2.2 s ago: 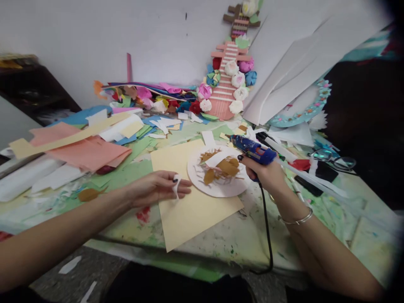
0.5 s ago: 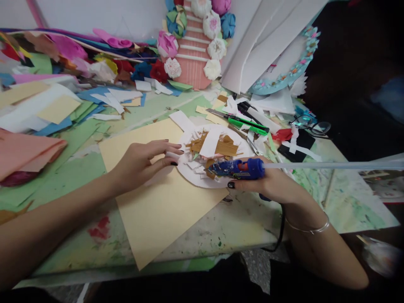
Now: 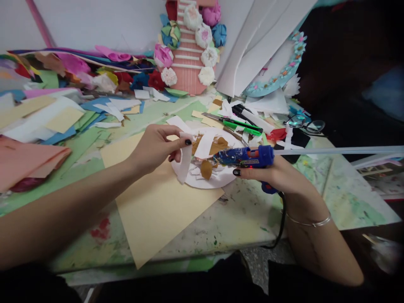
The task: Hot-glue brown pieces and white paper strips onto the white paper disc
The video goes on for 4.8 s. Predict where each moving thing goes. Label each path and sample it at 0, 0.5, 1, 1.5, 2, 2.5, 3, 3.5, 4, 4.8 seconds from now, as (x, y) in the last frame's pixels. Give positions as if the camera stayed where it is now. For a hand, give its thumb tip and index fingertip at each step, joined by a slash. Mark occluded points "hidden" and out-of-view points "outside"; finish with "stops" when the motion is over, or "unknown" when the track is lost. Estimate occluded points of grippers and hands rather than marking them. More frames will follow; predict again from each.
blue hot glue gun: (249, 157) (248, 162) (224, 169) (228, 169) (223, 171) (253, 155) (253, 155) (281, 138) stops
white paper strip: (185, 160) (197, 156) (198, 156) (196, 156) (198, 156) (199, 150) (203, 151) (186, 143) (197, 152) (192, 156)
left hand: (205, 138)/(198, 143) (220, 131)/(209, 137) (221, 132)/(212, 138) (220, 129)/(210, 136) (222, 131)/(214, 135) (214, 136)/(212, 134) (211, 138)/(210, 135) (202, 141)/(199, 140) (211, 148)/(211, 146) (201, 158)/(204, 160)
right hand: (245, 170)/(240, 166) (247, 177)/(242, 173) (228, 182)/(217, 170) (232, 182)/(226, 176) (228, 183)/(219, 174) (247, 167)/(244, 163) (247, 168)/(241, 159) (265, 146)/(269, 146) (263, 151)/(267, 142) (264, 152)/(262, 139)

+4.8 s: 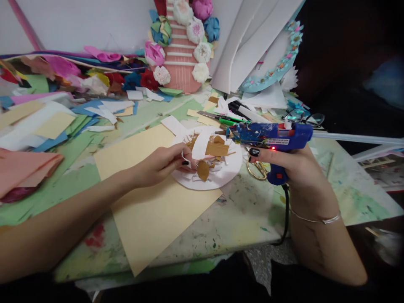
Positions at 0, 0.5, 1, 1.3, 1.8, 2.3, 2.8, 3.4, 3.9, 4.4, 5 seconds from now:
blue hot glue gun: (275, 137) (276, 137) (278, 137) (277, 137) (279, 138) (276, 138) (238, 137) (217, 131) (228, 130) stops
white paper strip: (186, 158) (186, 160) (186, 159) (186, 159) (181, 149) (182, 148) (192, 147) (189, 147) (193, 148) stops
left hand: (195, 160)/(199, 162) (193, 164)/(199, 164) (193, 160)/(201, 162) (192, 161)/(202, 164) (196, 149)/(194, 148) (195, 150)/(197, 145) (201, 150)/(194, 137) (192, 151)/(186, 135) (194, 154)/(188, 138) (193, 152)/(189, 141) (192, 156)/(187, 146)
right hand: (259, 151)/(257, 137) (259, 150)/(260, 136) (259, 152)/(262, 137) (261, 151)/(261, 136) (261, 152)/(261, 137) (260, 152)/(257, 135) (222, 146)/(230, 140) (208, 140)/(215, 138) (213, 141)/(222, 138) stops

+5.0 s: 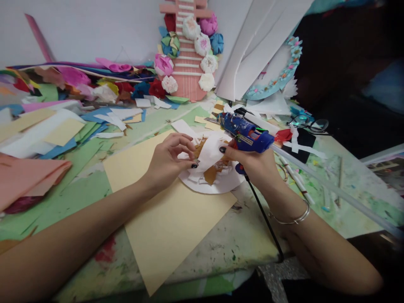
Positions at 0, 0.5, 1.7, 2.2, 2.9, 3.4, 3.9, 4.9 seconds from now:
blue hot glue gun: (247, 134) (247, 134) (245, 134) (246, 133) (253, 129) (251, 136) (250, 138) (259, 138)
left hand: (207, 161)/(203, 151) (209, 163)/(202, 145) (198, 167)/(203, 170) (209, 166)/(212, 170) (219, 141)/(215, 142) (221, 139)/(217, 140) (222, 137)/(214, 138) (226, 140)/(221, 141)
right hand: (232, 146)/(239, 144) (231, 145)/(238, 142) (232, 145)/(239, 142) (234, 143)/(239, 139) (250, 136)/(249, 131) (248, 147)/(239, 134) (249, 152)/(243, 143) (260, 154)/(251, 146)

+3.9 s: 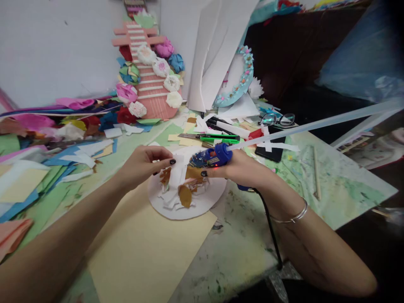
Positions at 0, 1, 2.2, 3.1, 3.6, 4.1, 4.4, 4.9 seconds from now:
blue hot glue gun: (212, 157) (220, 155) (226, 150) (223, 148) (203, 166) (188, 186) (183, 195) (182, 205)
white paper disc with handle: (187, 183) (187, 183) (187, 183) (187, 180) (178, 192) (163, 213) stops
white paper strip: (177, 173) (179, 177) (177, 178) (179, 173) (171, 184) (155, 206) (152, 201) (152, 201)
left hand: (186, 160)/(182, 160) (194, 160)/(191, 161) (188, 163)/(197, 162) (158, 155)/(174, 150) unknown
right hand: (213, 172)/(207, 162) (222, 172)/(215, 164) (226, 165)/(220, 159) (223, 162)/(219, 151) (200, 180)/(200, 171) (191, 192)/(204, 190) (195, 200)/(203, 194) (195, 208)/(196, 194)

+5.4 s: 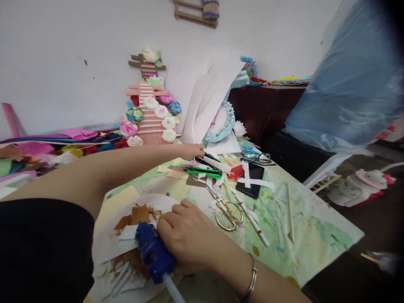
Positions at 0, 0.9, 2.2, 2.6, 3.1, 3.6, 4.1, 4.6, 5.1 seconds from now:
blue hot glue gun: (153, 251) (157, 248) (181, 199) (179, 200) (180, 202) (184, 202) (187, 203) (197, 195) (224, 190)
white paper strip: hidden (184, 150) (62, 239) (87, 224) (92, 223) (93, 221) (138, 202) (154, 202) (154, 209)
left hand: (200, 155)/(209, 158) (190, 144)/(195, 142) (93, 209)/(100, 220) (105, 210)/(106, 216) (109, 210)/(110, 214) (110, 210)/(108, 213) (153, 194)/(151, 193) (165, 198)/(165, 199) (164, 207)/(168, 206)
right hand: (171, 255)/(172, 232) (174, 258)/(172, 233) (177, 205)/(177, 195) (176, 206)/(173, 202) (173, 207)/(174, 207) (178, 211)/(179, 211) (185, 212)/(184, 208) (191, 203)/(190, 200) (230, 201)/(237, 194)

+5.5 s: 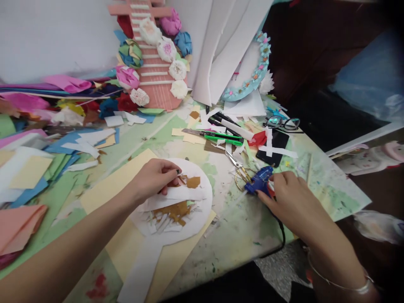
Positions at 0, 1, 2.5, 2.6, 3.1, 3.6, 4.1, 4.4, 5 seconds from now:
white paper strip: (179, 176) (188, 166) (171, 187) (170, 189) (169, 193) (170, 192) (168, 192) (167, 194) (151, 215)
left hand: (190, 171)/(191, 172) (193, 165)/(193, 163) (181, 197)/(173, 188) (180, 198)/(171, 188) (175, 207)/(163, 201) (176, 206)/(162, 203) (175, 208)/(162, 207) (166, 218)/(153, 214) (143, 231)/(159, 220)
right hand: (268, 187)/(277, 182) (213, 157)/(204, 159) (207, 165)/(192, 167) (206, 167)/(192, 168) (207, 166)/(193, 168) (207, 166)/(192, 168) (201, 171)/(195, 172) (205, 163)/(193, 163) (264, 198)/(280, 184)

